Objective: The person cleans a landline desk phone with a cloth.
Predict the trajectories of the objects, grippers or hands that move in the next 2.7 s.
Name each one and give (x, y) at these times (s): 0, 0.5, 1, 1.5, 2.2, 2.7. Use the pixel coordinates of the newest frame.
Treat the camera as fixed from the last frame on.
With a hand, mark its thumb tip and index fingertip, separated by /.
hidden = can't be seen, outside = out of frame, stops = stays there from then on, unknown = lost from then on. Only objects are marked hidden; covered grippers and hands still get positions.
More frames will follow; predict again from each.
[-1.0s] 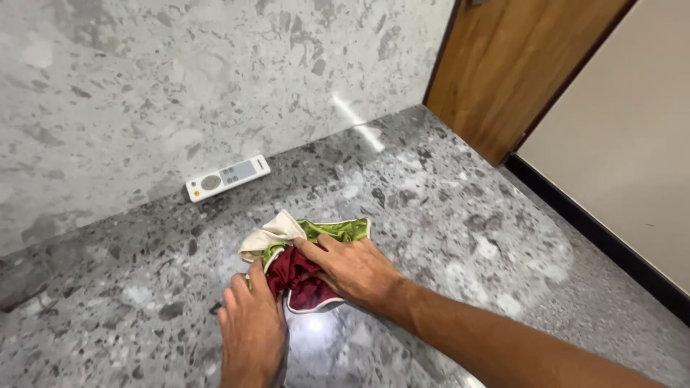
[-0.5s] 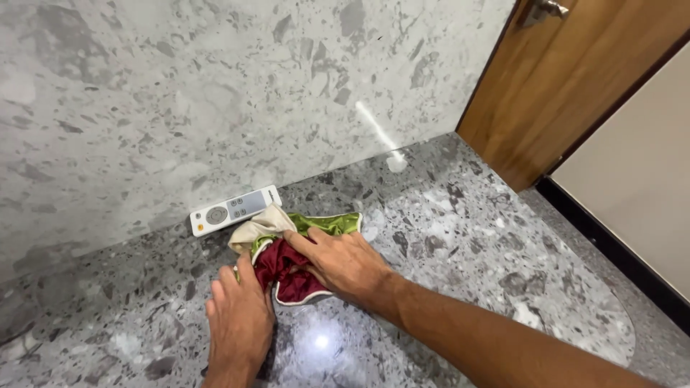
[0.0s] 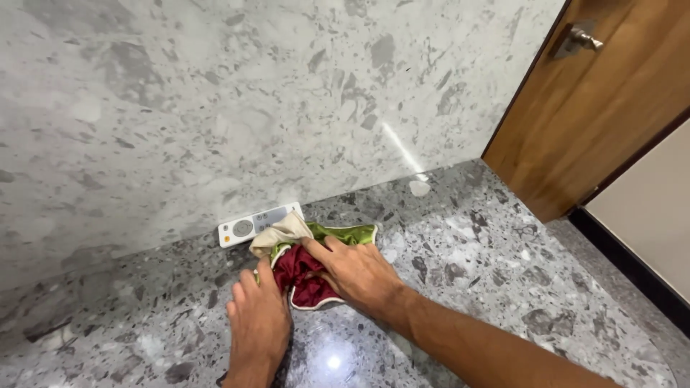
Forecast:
green, maroon and cream satin cloth: (305, 261) (306, 309) (335, 365) outside outside (357, 386)
left hand: (282, 287)/(263, 260) (295, 343)/(262, 301) outside/(286, 355) outside outside/(326, 361) outside/(327, 354)
right hand: (319, 275)/(307, 242) (323, 327)/(306, 286) outside/(335, 348) outside/(349, 387) outside/(354, 375) outside/(370, 377)

